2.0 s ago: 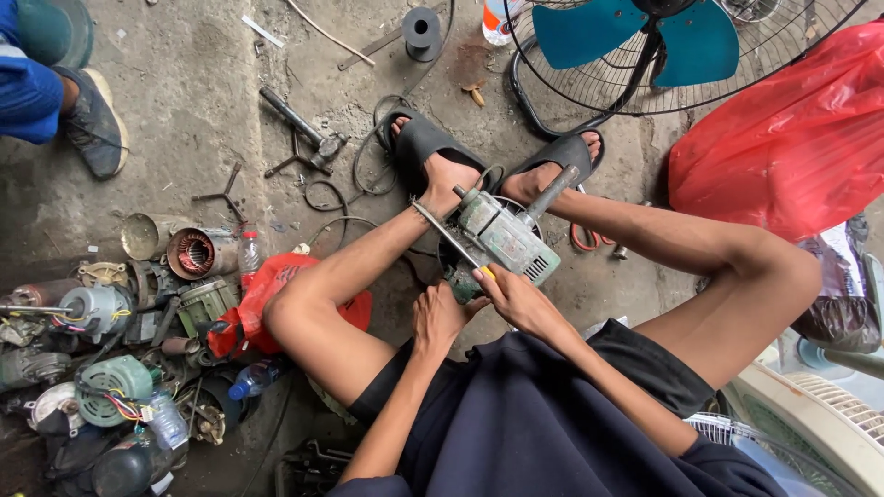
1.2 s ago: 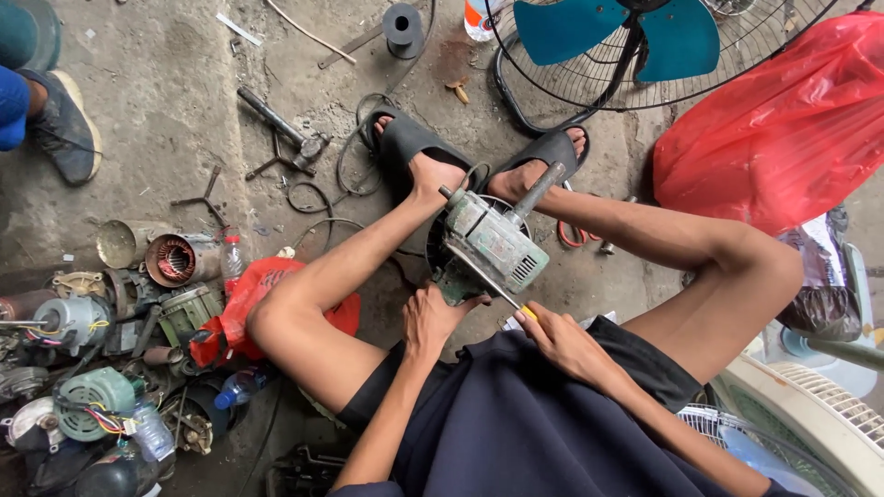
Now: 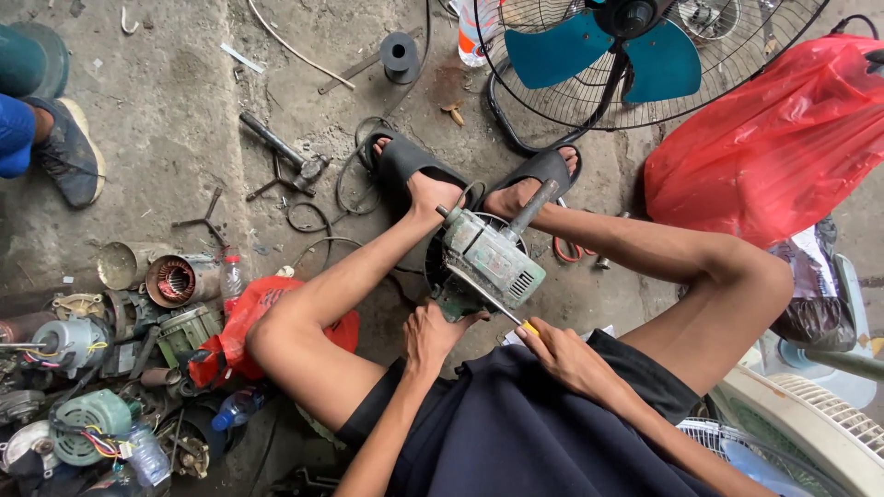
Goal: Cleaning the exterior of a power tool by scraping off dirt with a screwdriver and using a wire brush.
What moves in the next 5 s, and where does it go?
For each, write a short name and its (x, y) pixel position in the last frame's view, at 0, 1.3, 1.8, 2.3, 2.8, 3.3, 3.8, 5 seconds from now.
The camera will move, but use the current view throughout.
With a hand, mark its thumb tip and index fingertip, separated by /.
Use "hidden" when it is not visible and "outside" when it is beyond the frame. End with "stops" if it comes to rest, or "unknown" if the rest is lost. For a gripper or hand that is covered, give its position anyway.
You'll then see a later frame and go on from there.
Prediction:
green-grey power tool: (483, 262) (481, 253) (482, 254) (484, 256) (489, 245) (494, 255) (495, 252) (488, 255)
wire brush with yellow handle: (497, 305) (454, 269) (466, 277) (486, 291) (508, 300) (528, 240) (540, 298) (516, 245)
right hand: (521, 332)/(535, 350) (472, 296)/(485, 312) (486, 306)/(498, 324) (504, 321)/(516, 339) (530, 333)/(541, 346) (539, 266)/(545, 283) (566, 334)/(577, 328) (528, 272)/(535, 274)

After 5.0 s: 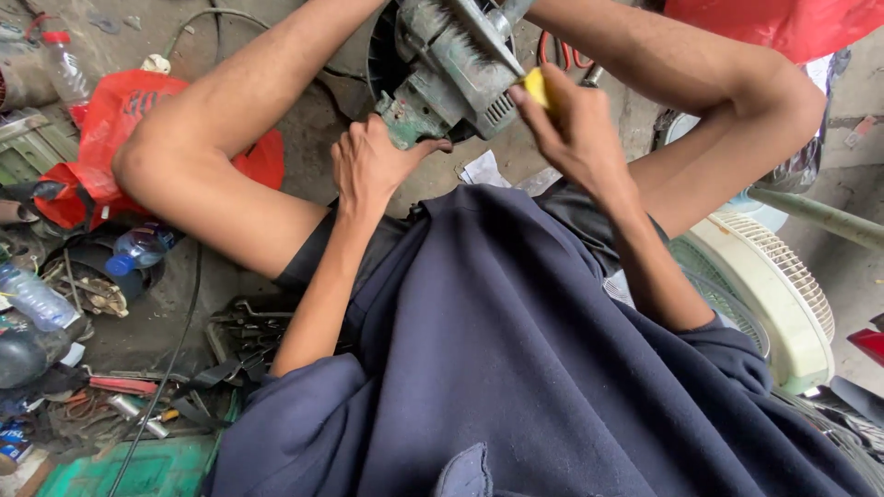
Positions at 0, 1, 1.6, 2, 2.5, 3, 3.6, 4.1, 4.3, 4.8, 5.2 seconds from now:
green-grey power tool: (456, 72) (448, 79) (452, 82) (458, 88) (455, 91) (455, 84) (449, 78) (451, 71) stops
wire brush with yellow handle: (503, 50) (535, 40) (542, 65) (558, 118) (516, 115) (533, 141) (499, 94) (482, 90) (463, 79) (485, 82) (470, 48)
left hand: (452, 144)/(380, 148) (437, 145)/(370, 132) (435, 151)/(369, 135) (439, 157)/(371, 137) (442, 157)/(366, 137) (444, 151)/(369, 135) (443, 128)/(379, 136) (451, 127)/(386, 124) (454, 127)/(391, 130) (462, 128)/(384, 110) (453, 127)/(392, 132)
right hand: (515, 93)/(523, 97) (532, 57)/(542, 103) (554, 107)/(569, 136) (582, 166)/(593, 177) (541, 162)/(557, 158) (560, 192)/(572, 186) (515, 142)/(529, 133) (494, 136)/(514, 111) (479, 123)/(501, 92) (504, 132)/(523, 120) (478, 82)/(506, 101)

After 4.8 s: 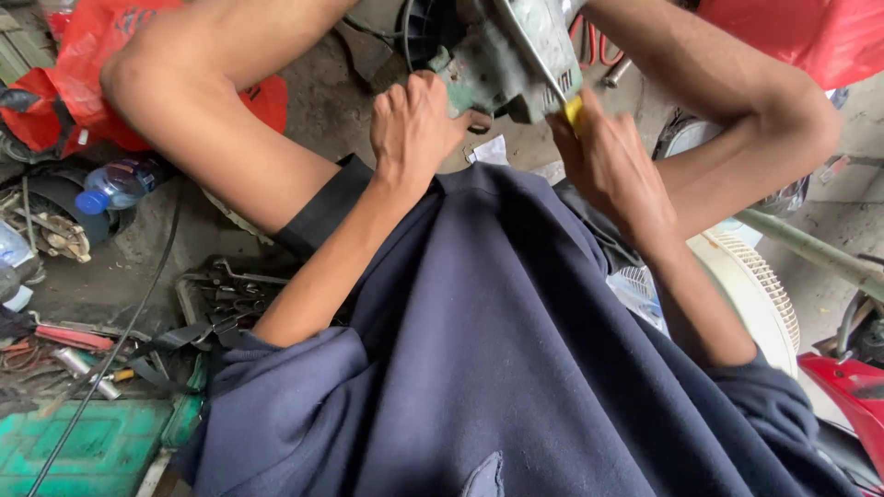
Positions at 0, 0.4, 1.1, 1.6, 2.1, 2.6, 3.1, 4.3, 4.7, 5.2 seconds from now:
green-grey power tool: (506, 52) (504, 53) (519, 70) (523, 75) (524, 70) (520, 64) (502, 58) (513, 59) stops
wire brush with yellow handle: (544, 69) (538, 30) (563, 144) (503, 89) (527, 105) (556, 129) (528, 100) (530, 137) (531, 142) (529, 146)
left hand: (498, 116)/(419, 81) (489, 113)/(424, 106) (462, 155)/(430, 114) (472, 155)/(449, 136) (467, 149)/(441, 114) (467, 156)/(446, 136) (466, 151)/(447, 133) (452, 154)/(431, 129) (436, 146)/(420, 99) (440, 154)/(416, 123)
right hand: (554, 125)/(574, 116) (540, 67)/(562, 93) (575, 188)/(591, 199) (515, 130)/(541, 114) (547, 152)/(566, 139) (577, 173)/(617, 188) (553, 140)/(598, 147) (551, 186)/(567, 172) (551, 188)/(565, 169) (560, 196)/(581, 187)

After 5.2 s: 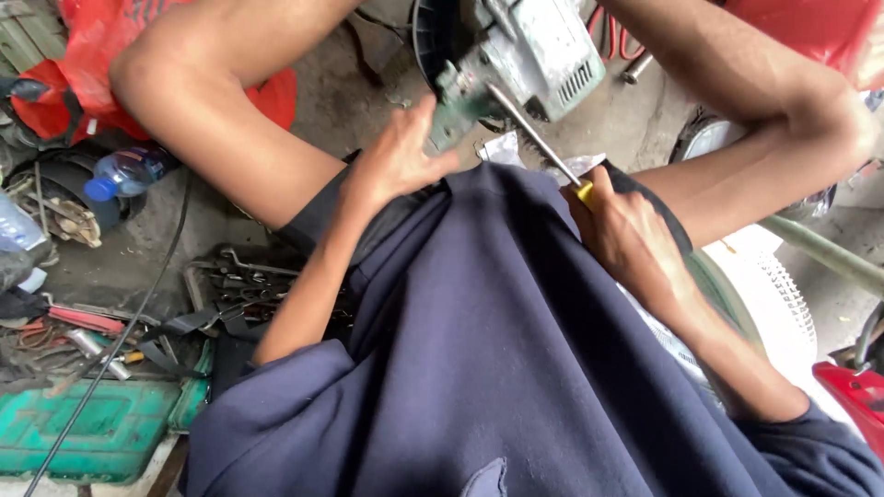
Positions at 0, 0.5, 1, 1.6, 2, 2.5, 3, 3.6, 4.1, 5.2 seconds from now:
green-grey power tool: (528, 58) (522, 59) (530, 53) (535, 36) (548, 25) (539, 35) (514, 33) (509, 34) (513, 26) (511, 16)
wire brush with yellow handle: (544, 146) (510, 109) (482, 59) (543, 125) (537, 72) (532, 78) (509, 68) (517, 92) (527, 80) (512, 49)
left hand: (452, 152)/(428, 120) (457, 153)/(436, 103) (457, 157)/(444, 104) (491, 96)/(447, 142) (508, 89)/(453, 141) (497, 99)/(450, 137) (464, 104)/(426, 116) (445, 112)/(413, 96) (451, 103)/(418, 101) (459, 104)/(425, 103)
right hand: (575, 200)/(597, 190) (535, 169)/(560, 127) (499, 118)/(523, 109) (573, 186)/(586, 182) (570, 135)/(576, 137) (554, 140)/(567, 136) (530, 132)/(542, 116) (534, 153)/(546, 131) (546, 139)/(560, 128) (539, 112)/(559, 107)

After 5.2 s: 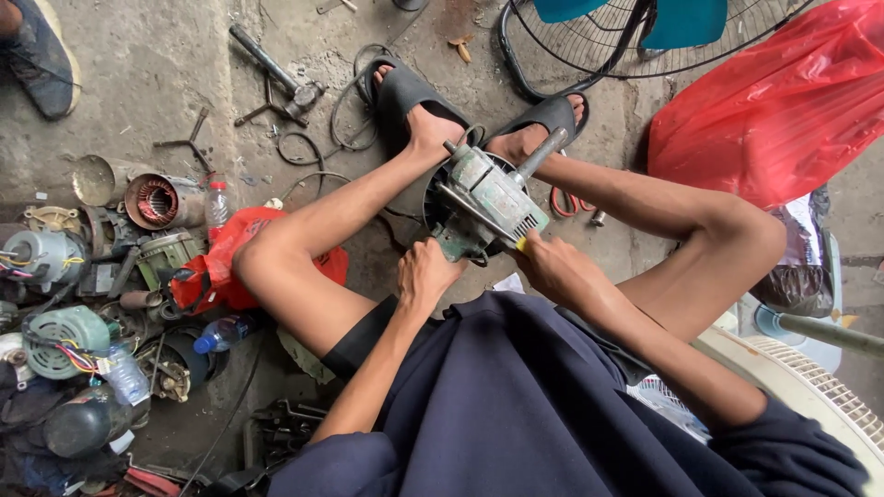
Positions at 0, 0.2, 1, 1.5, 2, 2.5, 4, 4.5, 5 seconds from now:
green-grey power tool: (486, 202) (489, 198) (483, 200) (496, 187) (497, 214) (505, 198) (511, 212) (501, 221) (497, 217)
wire brush with yellow handle: (489, 222) (465, 204) (466, 208) (469, 190) (495, 221) (531, 236) (553, 257) (520, 259) (493, 238)
left hand: (461, 261)/(438, 264) (458, 264)/(434, 262) (462, 268)/(434, 269) (468, 258)/(441, 254) (466, 269)/(439, 265) (474, 261)/(447, 254) (484, 267)/(445, 242) (475, 279)/(444, 250) (471, 275)/(445, 252)
right hand: (517, 258)/(533, 251) (490, 234)/(506, 225) (490, 240)/(507, 233) (496, 226)/(512, 218) (513, 247)/(542, 253) (566, 270)/(579, 259) (573, 296)/(586, 287) (561, 308)/(568, 290) (517, 276)/(529, 263)

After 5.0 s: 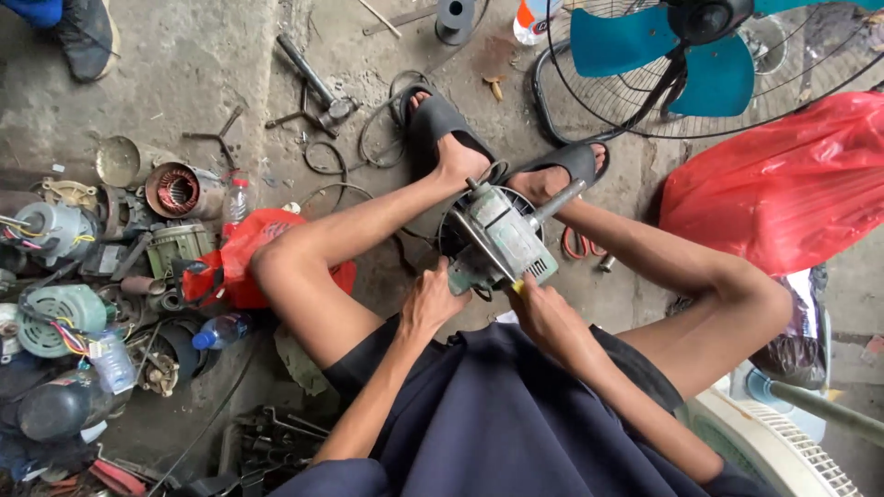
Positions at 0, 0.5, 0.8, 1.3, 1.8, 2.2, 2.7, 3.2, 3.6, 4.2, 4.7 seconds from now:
green-grey power tool: (500, 240) (497, 240) (501, 252) (499, 252) (500, 248) (500, 249) (501, 250) (500, 250) (499, 250) (496, 253) (491, 256)
wire brush with yellow handle: (495, 258) (479, 244) (518, 290) (509, 282) (491, 267) (509, 279) (506, 273) (500, 278) (497, 268) (484, 277) (501, 270)
left hand: (468, 292)/(446, 266) (464, 298)/(441, 262) (466, 302)/(442, 267) (465, 302)/(442, 266) (463, 301)/(441, 263) (461, 300)/(439, 262) (461, 300)/(440, 261) (463, 302)/(438, 263) (459, 301)/(436, 263) (458, 305)/(435, 272) (457, 308)/(429, 294)
right hand: (513, 297)/(526, 287) (494, 281)/(506, 277) (547, 330)/(557, 326) (529, 325)/(541, 314) (516, 312)/(528, 311) (534, 320)/(544, 318) (532, 309)/(545, 309) (529, 316)/(538, 307) (521, 308)/(531, 305) (511, 316)/(520, 311) (521, 306)/(533, 313)

